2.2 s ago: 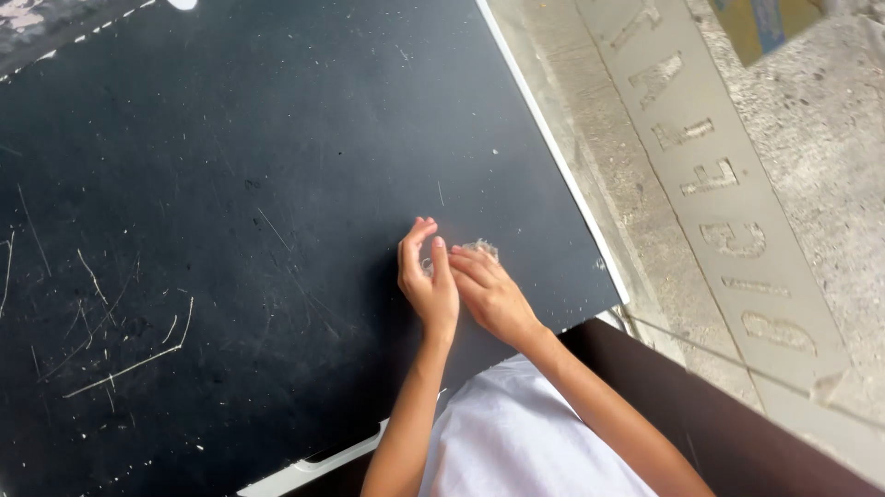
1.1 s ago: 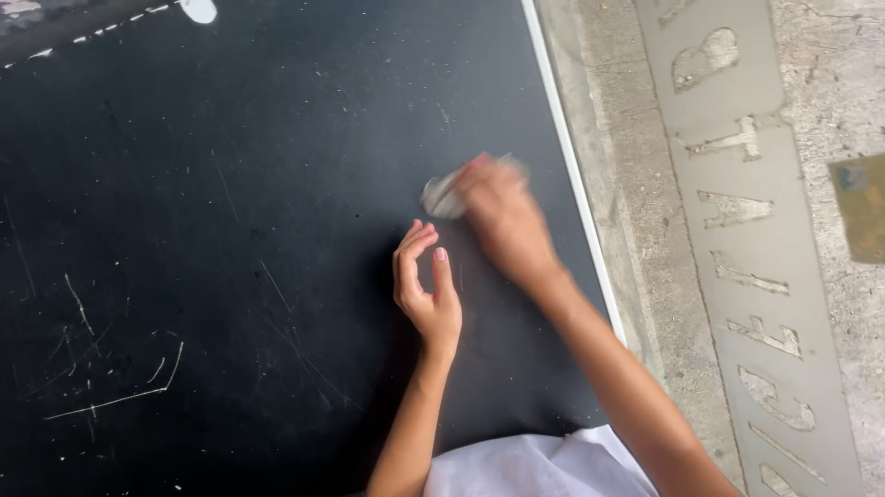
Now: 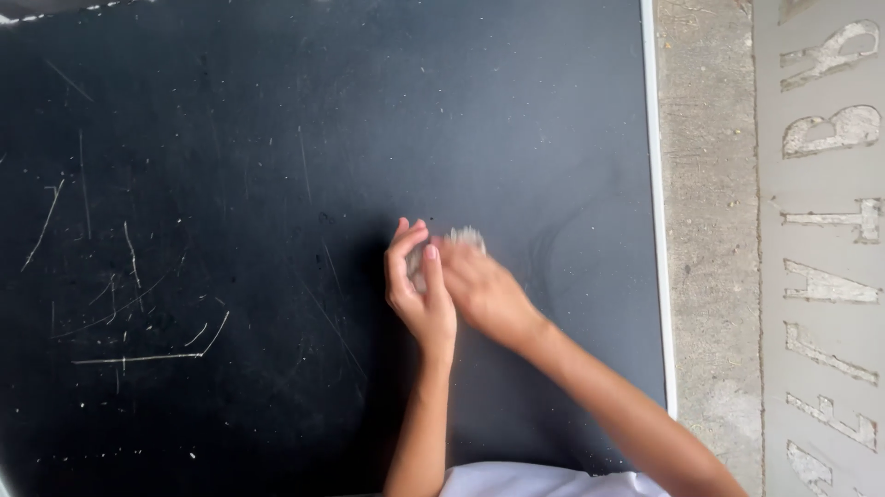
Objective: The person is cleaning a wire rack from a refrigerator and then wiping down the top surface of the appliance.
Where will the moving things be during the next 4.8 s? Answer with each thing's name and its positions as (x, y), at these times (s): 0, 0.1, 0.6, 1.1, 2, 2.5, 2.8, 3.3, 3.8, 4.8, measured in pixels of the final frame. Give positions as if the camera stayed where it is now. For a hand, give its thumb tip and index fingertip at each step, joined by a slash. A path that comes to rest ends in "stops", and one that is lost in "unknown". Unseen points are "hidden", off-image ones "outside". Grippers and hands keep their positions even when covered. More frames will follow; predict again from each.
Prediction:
crumpled grayish-white wiping cloth: (449, 248) (442, 195) (519, 278) (510, 286) (502, 189) (586, 99) (442, 148) (392, 166) (473, 156) outside
left hand: (435, 248)/(432, 233) (440, 239)/(433, 224) (501, 241)/(495, 227) (480, 292)/(477, 279) (474, 157)/(465, 135) (479, 129)/(473, 116) (427, 153)/(420, 140) (370, 153)/(363, 140) (439, 102)/(432, 88) (514, 55)/(507, 36)
right hand: (443, 282)/(432, 264) (453, 219)/(444, 200) (512, 300)/(504, 277) (513, 310)/(500, 288) (517, 215)/(511, 183) (579, 136)/(580, 99) (459, 169)/(444, 150) (386, 201)/(376, 188) (505, 164)/(499, 133) outside

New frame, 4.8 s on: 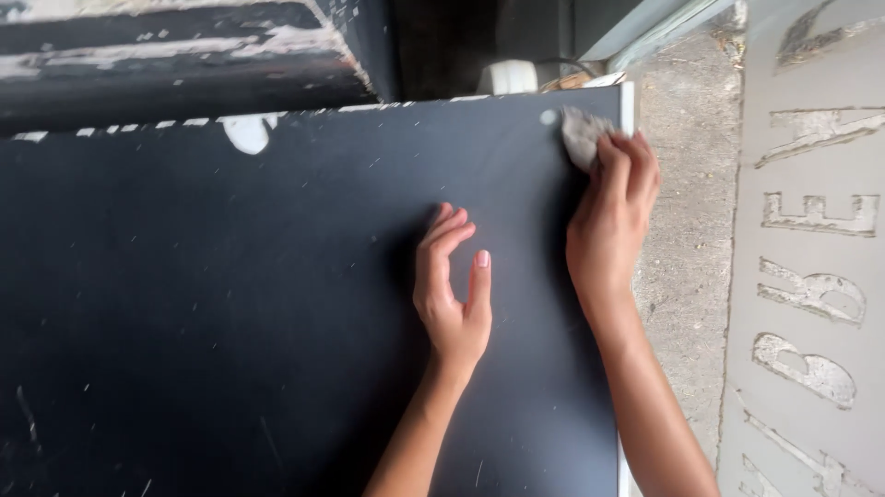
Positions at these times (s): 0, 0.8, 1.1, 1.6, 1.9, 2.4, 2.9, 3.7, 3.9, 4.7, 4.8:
crumpled grayish-white wiping cloth: (588, 139) (340, 159) (416, 276) (482, 134) (471, 378) (411, 445) (453, 154) (186, 196) (221, 392) outside outside
left hand: (482, 251)/(475, 229) (264, 283)/(251, 266) (310, 272)/(299, 253) (358, 253)/(355, 236) (433, 346)/(433, 329) (355, 455)/(356, 440) (290, 303)/(268, 284) (194, 374)/(163, 347) (200, 425)/(168, 402) outside outside
right hand: (588, 174)/(585, 152) (357, 182)/(349, 163) (440, 281)/(432, 265) (496, 152)/(481, 129) (493, 380)/(478, 368) (435, 448)/(413, 431) (463, 153)/(456, 139) (218, 227)/(197, 213) (245, 429)/(234, 424) outside outside

